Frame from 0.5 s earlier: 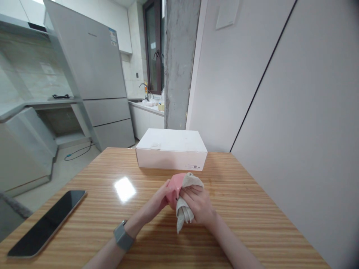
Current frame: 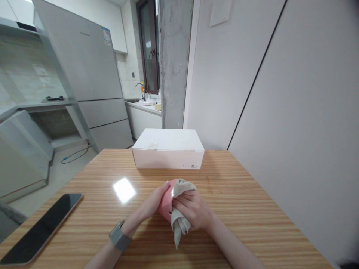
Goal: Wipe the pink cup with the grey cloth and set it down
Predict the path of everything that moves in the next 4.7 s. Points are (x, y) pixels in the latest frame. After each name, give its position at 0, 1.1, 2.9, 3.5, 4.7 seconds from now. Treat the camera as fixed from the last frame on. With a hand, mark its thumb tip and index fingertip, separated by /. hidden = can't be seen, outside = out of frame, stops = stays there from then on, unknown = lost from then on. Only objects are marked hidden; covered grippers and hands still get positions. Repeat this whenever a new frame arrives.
pink faceted cup: (167, 200) (170, 196) (167, 203) (177, 190) (172, 192)
grey cloth: (181, 209) (183, 206) (180, 212) (190, 200) (183, 203)
left hand: (170, 181)/(178, 185) (172, 182)/(179, 186) (172, 183)/(179, 186) (173, 188)/(179, 179) (168, 178)/(175, 184)
right hand: (174, 222)/(168, 205) (176, 216)/(170, 202) (174, 222)/(169, 211) (184, 211)/(178, 197) (178, 213)/(172, 195)

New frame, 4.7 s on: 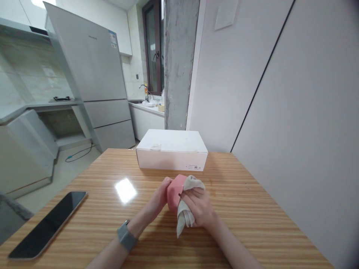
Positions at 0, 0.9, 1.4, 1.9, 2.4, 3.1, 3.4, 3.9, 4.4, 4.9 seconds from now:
pink faceted cup: (176, 193) (175, 183) (178, 194) (176, 184) (180, 192) (179, 193) (177, 185) (180, 192) (181, 189) (178, 191)
grey cloth: (187, 204) (194, 186) (195, 183) (194, 183) (193, 183) (192, 183) (192, 184) (192, 181) (196, 184) (194, 181)
left hand: (172, 179)/(178, 185) (170, 178)/(180, 174) (167, 176)/(183, 183) (170, 177)/(177, 175) (171, 177)/(180, 183) (170, 177)/(178, 178) (173, 178)/(179, 172) (171, 179)/(177, 184) (175, 182)/(182, 192) (182, 203)/(175, 172)
right hand: (182, 214)/(176, 196) (193, 197)/(189, 179) (194, 175)/(183, 177) unknown

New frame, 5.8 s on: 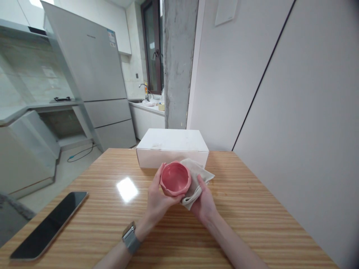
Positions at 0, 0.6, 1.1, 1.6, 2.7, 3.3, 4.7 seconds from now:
pink faceted cup: (176, 179) (170, 184) (168, 176) (188, 185) (230, 186) stops
grey cloth: (196, 182) (185, 184) (210, 205) (268, 246) (253, 238) (260, 239) (260, 239)
left hand: (183, 193)/(163, 164) (183, 195)/(167, 166) (176, 184)/(157, 164) (195, 195)/(179, 170) (240, 202)/(224, 174) (170, 235)/(170, 245) (169, 235)/(171, 244)
right hand: (195, 174)/(184, 172) (186, 192)/(180, 178) (223, 193)/(207, 192) (270, 222)/(260, 211) (265, 222)/(266, 206) (190, 239)/(192, 251) (194, 242)/(193, 254)

